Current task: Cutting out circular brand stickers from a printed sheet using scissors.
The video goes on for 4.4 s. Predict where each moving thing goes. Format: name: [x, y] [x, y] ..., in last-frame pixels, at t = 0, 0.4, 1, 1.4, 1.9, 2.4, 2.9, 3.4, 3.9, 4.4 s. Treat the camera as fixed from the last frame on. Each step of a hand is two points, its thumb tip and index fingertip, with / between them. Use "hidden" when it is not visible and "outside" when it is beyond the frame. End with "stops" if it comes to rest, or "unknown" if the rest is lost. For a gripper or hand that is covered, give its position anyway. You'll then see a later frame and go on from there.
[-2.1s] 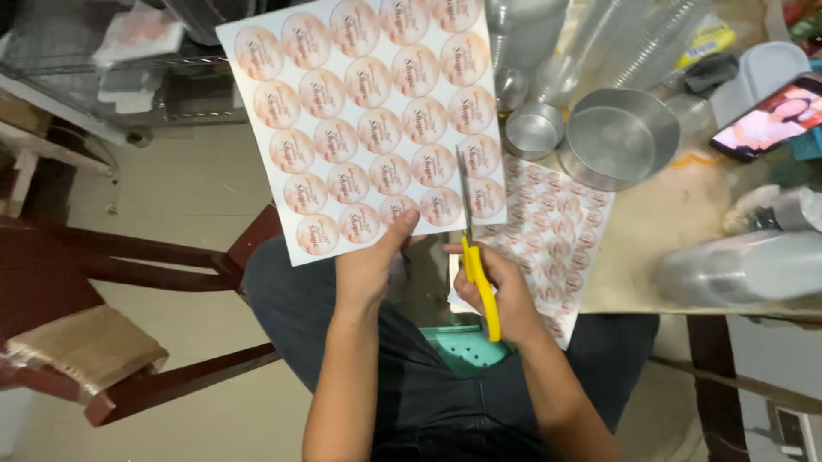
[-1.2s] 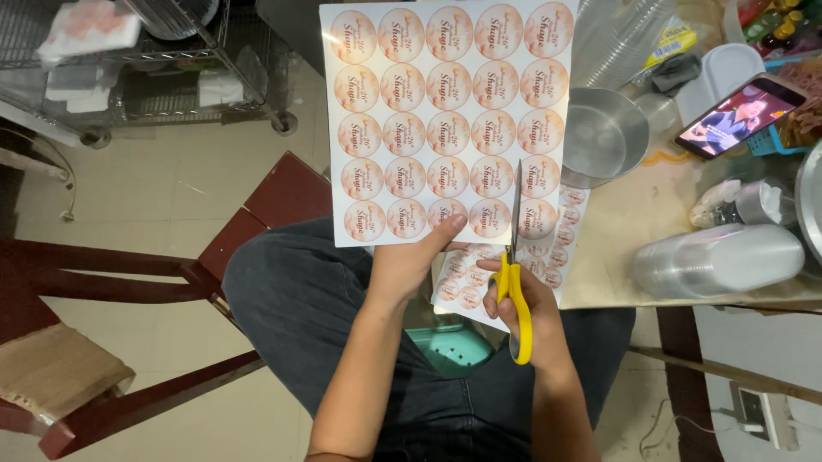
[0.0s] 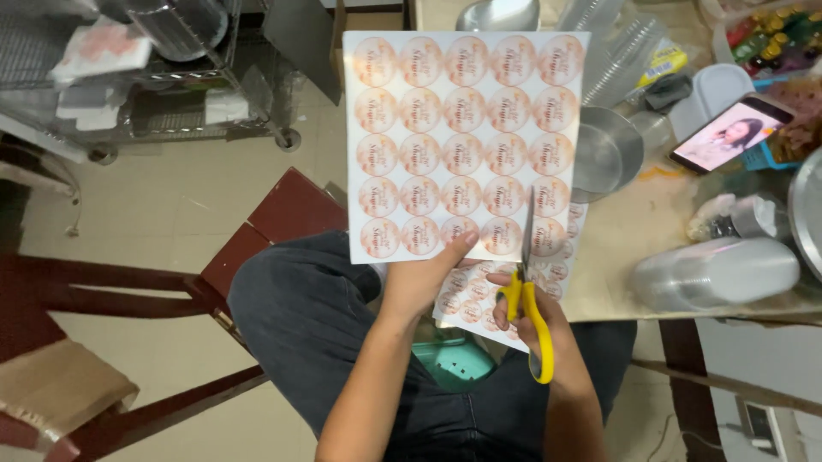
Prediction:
yellow-handled scissors: [523, 282] [510, 281] [517, 282] [524, 285] [526, 282] [536, 282] [532, 278] [545, 274] [550, 272] [555, 269]
sheet of round pink stickers: [464, 154] [442, 157] [456, 157] [466, 157] [471, 159] [481, 159] [475, 160] [481, 168] [482, 170] [487, 174]
left hand: [471, 239]/[459, 206] [458, 240]/[445, 210] [466, 240]/[456, 209] [475, 244]/[466, 217] [478, 243]/[471, 218] [485, 248]/[473, 216] [484, 247]/[473, 216] [489, 257]/[482, 230] [489, 262]/[483, 240] [493, 266]/[488, 240]
right hand: [524, 322]/[496, 278] [509, 318]/[486, 279] [508, 316]/[489, 281] [522, 319]/[491, 283] [522, 316]/[493, 283] [551, 322]/[495, 280] [522, 312]/[499, 285] [542, 313]/[515, 295] [549, 318]/[523, 296] [555, 314]/[523, 289]

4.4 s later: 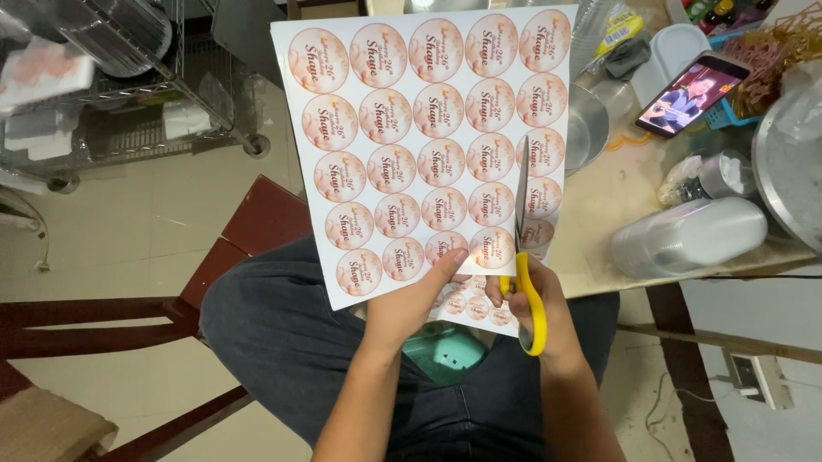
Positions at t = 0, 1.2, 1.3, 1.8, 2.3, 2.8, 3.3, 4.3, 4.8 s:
yellow-handled scissors: [521, 252] [525, 246] [527, 247] [529, 240] [520, 303] [530, 266] [527, 250] [548, 280] [545, 282]
sheet of round pink stickers: [438, 160] [437, 166] [443, 169] [438, 171] [403, 163] [448, 182] [457, 196] [403, 174] [402, 174]
left hand: [457, 258]/[449, 230] [462, 263]/[460, 243] [465, 267]/[462, 243] [467, 268]/[459, 241] [437, 248]/[424, 224] [460, 268]/[451, 239] [454, 272]/[440, 235] [415, 255]/[400, 226] [421, 254]/[407, 226]
right hand: [524, 303]/[493, 274] [523, 298]/[495, 265] [525, 299]/[496, 264] [524, 299]/[500, 279] [539, 348]/[492, 306] [576, 324]/[505, 298] [581, 265]/[491, 283] [606, 297]/[519, 311] [614, 312]/[508, 303]

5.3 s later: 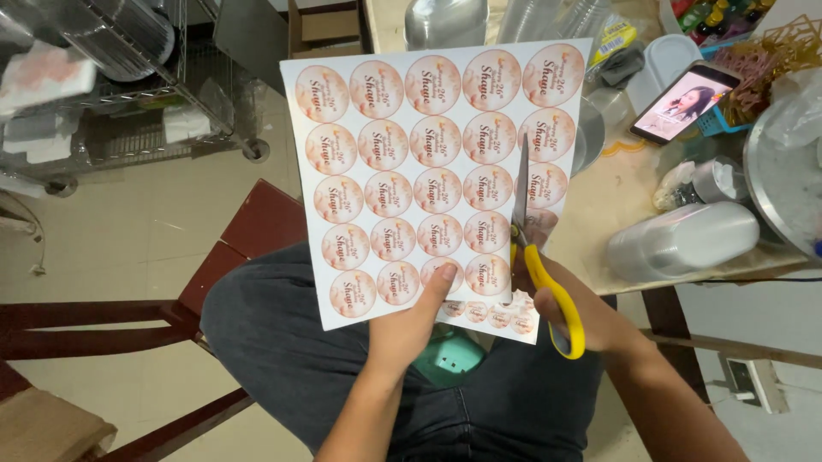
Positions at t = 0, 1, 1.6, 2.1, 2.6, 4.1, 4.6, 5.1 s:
yellow-handled scissors: [525, 246] [530, 255] [513, 234] [518, 229] [520, 227] [535, 216] stops
sheet of round pink stickers: [437, 189] [421, 204] [423, 196] [428, 198] [434, 199] [443, 215] stops
left hand: [449, 273]/[434, 241] [454, 293]/[437, 256] [447, 276]/[433, 247] [451, 277]/[441, 249] [455, 281]/[446, 253] [469, 294]/[457, 258] stops
right hand: [545, 300]/[501, 264] [530, 322]/[514, 270] [513, 284]/[489, 258] [530, 278]/[491, 251] [526, 278]/[491, 246] [539, 277]/[500, 231] [534, 261]/[503, 229] [537, 263]/[500, 225]

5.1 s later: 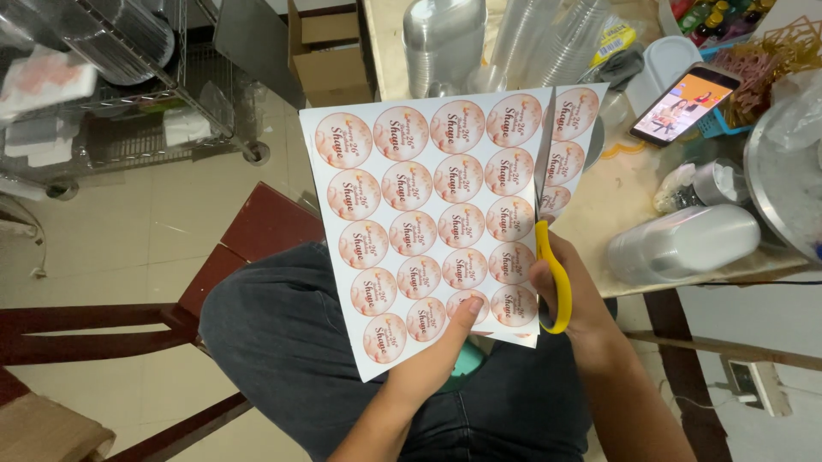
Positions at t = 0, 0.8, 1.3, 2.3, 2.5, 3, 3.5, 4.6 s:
yellow-handled scissors: [542, 217] [543, 214] [548, 215] [557, 210] [556, 208] [560, 205] stops
sheet of round pink stickers: [447, 227] [450, 230] [454, 233] [459, 239] [457, 238] [457, 239] stops
left hand: [476, 305]/[459, 266] [476, 308]/[464, 270] [479, 311]/[467, 276] [481, 317]/[474, 285] [479, 316]/[473, 283] [481, 318]/[477, 287] stops
right hand: [545, 269]/[505, 231] [547, 267]/[508, 230] [559, 265]/[510, 231] [563, 259]/[517, 231] [559, 257]/[527, 245] [564, 265]/[522, 230] [567, 255]/[540, 250] [573, 248]/[516, 204]

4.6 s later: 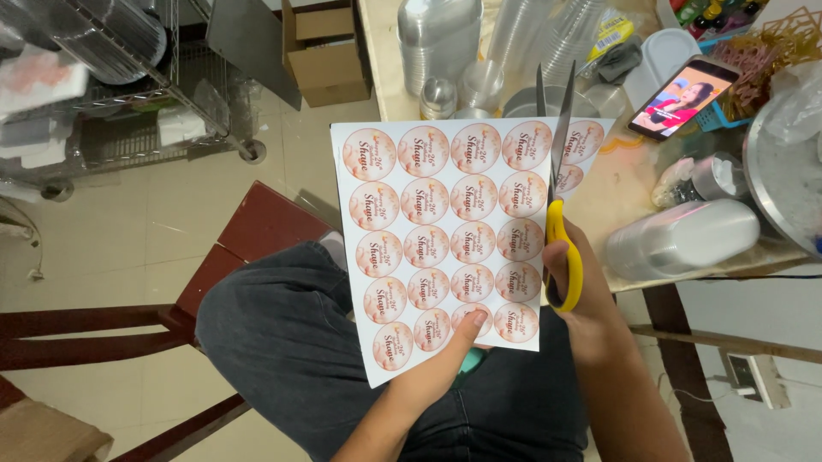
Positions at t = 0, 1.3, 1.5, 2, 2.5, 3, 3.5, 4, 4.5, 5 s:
yellow-handled scissors: [555, 198] [525, 239] [513, 250] [570, 265] [539, 264] [562, 272] [564, 281] [566, 279] [573, 279] [572, 281]
sheet of round pink stickers: [457, 244] [460, 260] [457, 265] [410, 233] [458, 246] [485, 244] [489, 257] stops
left hand: [480, 320]/[472, 289] [478, 319]/[468, 293] [474, 314]/[461, 286] [428, 277]/[420, 259] [461, 294]/[450, 270] [440, 281]/[445, 275] [442, 290]/[434, 266] [450, 296]/[448, 277] stops
right hand: [569, 247]/[512, 203] [525, 256]/[503, 256] [510, 258]/[491, 265] [564, 264]/[541, 265] [500, 284]/[513, 269] [518, 294]/[527, 265] [523, 311]/[537, 297] [524, 305]/[536, 287] stops

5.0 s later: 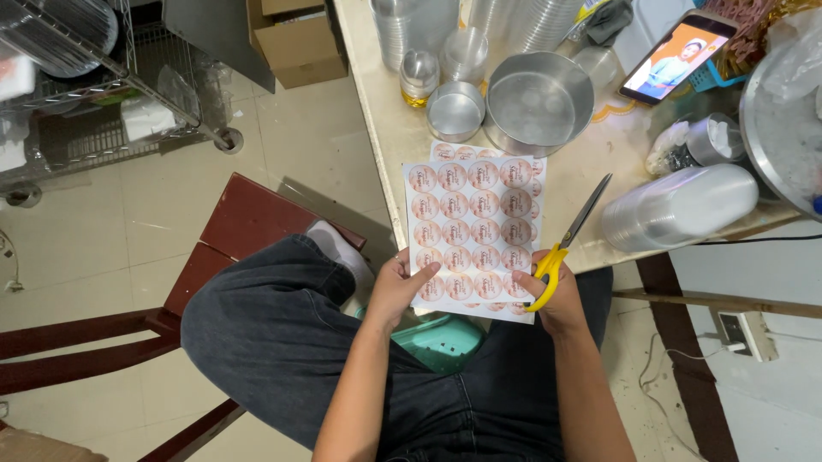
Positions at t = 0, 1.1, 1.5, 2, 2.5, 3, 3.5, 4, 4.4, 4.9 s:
sheet of round pink stickers: [470, 232] [471, 233] [468, 231] [459, 233] [458, 229] [452, 231] [459, 237] [456, 240] [454, 245] [451, 245]
left hand: [435, 267]/[434, 251] [439, 266]/[435, 244] [432, 252]/[429, 233] [426, 254]/[423, 234] [419, 245]/[422, 231] [413, 247]/[415, 232] [426, 258]/[422, 233] [424, 254]/[420, 231] stops

